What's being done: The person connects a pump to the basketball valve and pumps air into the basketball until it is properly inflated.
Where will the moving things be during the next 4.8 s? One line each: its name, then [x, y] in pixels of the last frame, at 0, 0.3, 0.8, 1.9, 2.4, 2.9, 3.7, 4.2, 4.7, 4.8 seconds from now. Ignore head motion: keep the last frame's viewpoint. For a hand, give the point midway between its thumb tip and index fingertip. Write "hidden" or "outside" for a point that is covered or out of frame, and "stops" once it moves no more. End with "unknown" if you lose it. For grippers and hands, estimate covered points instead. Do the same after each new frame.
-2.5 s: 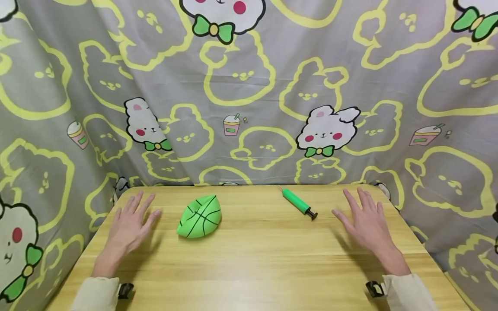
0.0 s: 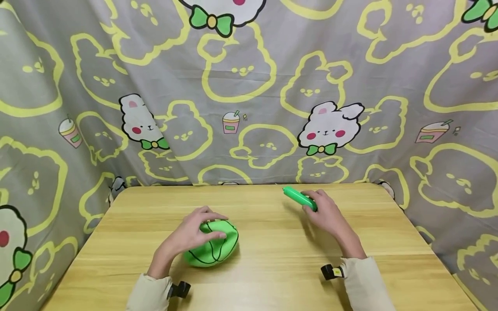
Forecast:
deflated green basketball: [212, 244] [213, 247] [221, 251] stops
green hand pump with black plunger: [300, 199] [298, 201] [299, 219] [291, 247] [293, 246] [286, 236] stops
left hand: [226, 228] [231, 233] [240, 242] [248, 249] [254, 255] [248, 245] stops
right hand: [304, 200] [301, 203] [302, 222] [294, 251] [295, 250] [287, 240] [286, 239] [285, 240] stops

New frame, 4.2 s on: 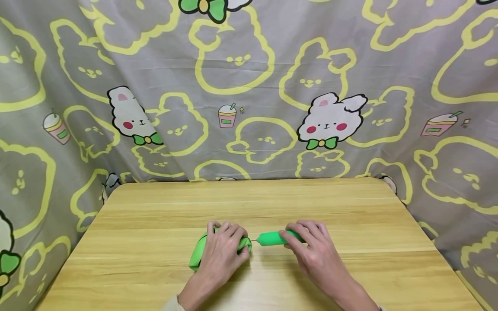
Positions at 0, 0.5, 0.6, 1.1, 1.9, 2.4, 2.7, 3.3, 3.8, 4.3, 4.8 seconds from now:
deflated green basketball: [219, 251] [219, 250] [219, 249] [217, 244] [219, 242] [219, 240] [219, 242] [223, 251] stops

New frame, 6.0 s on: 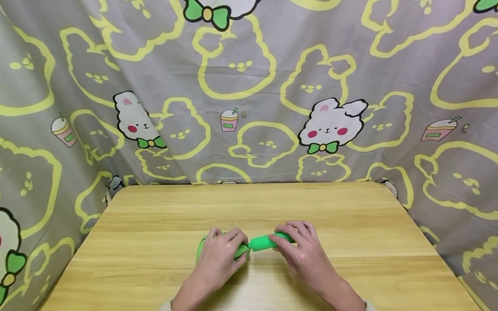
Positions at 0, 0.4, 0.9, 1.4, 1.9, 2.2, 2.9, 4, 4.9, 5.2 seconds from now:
deflated green basketball: [222, 252] [224, 252] [210, 239] [206, 240] [210, 243] [210, 242] [203, 241] stops
green hand pump with black plunger: [274, 240] [274, 237] [265, 230] [254, 223] [256, 229] [256, 233] [246, 227] stops
left hand: [245, 250] [244, 242] [264, 234] [258, 225] [282, 234] [281, 238] [268, 230] stops
right hand: [271, 245] [274, 239] [270, 236] [283, 227] [287, 238] [287, 245] [317, 243] [305, 235] [278, 235] [278, 234]

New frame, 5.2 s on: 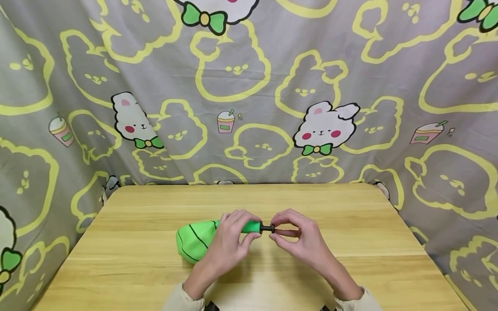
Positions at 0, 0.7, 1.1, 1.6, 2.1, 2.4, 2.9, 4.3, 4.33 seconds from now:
left hand: [262, 230] [260, 228] [255, 225] [254, 225] [255, 228] [257, 231] [262, 236] [251, 227] [251, 227]
right hand: [272, 232] [287, 233] [302, 231] [306, 230] [295, 230] [286, 232] [272, 237] [302, 235] [302, 235]

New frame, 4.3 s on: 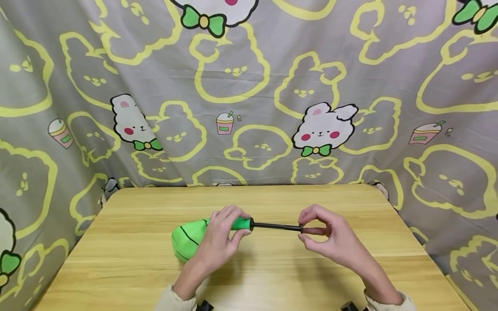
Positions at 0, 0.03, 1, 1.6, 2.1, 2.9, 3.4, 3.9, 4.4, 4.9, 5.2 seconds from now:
green hand pump with black plunger: [234, 223] [235, 223] [238, 228] [242, 233] [242, 232] [237, 228] [234, 226] [238, 230] [243, 234] [240, 235] [237, 235]
left hand: [251, 228] [251, 228] [257, 233] [263, 240] [262, 240] [255, 234] [252, 232] [257, 235] [263, 240] [259, 242] [255, 243]
right hand: [302, 235] [303, 235] [288, 237] [274, 240] [276, 242] [300, 239] [303, 234] [291, 237] [276, 241] [272, 244] [283, 249]

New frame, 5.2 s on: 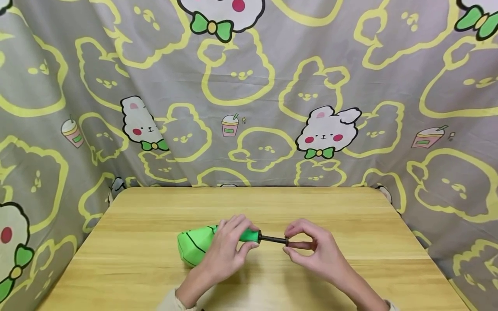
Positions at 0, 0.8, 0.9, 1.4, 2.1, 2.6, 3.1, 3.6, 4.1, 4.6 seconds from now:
right hand: [287, 248] [305, 245] [303, 245] [287, 243] [273, 239] [285, 241] [304, 243] [306, 238] [286, 236] [273, 236]

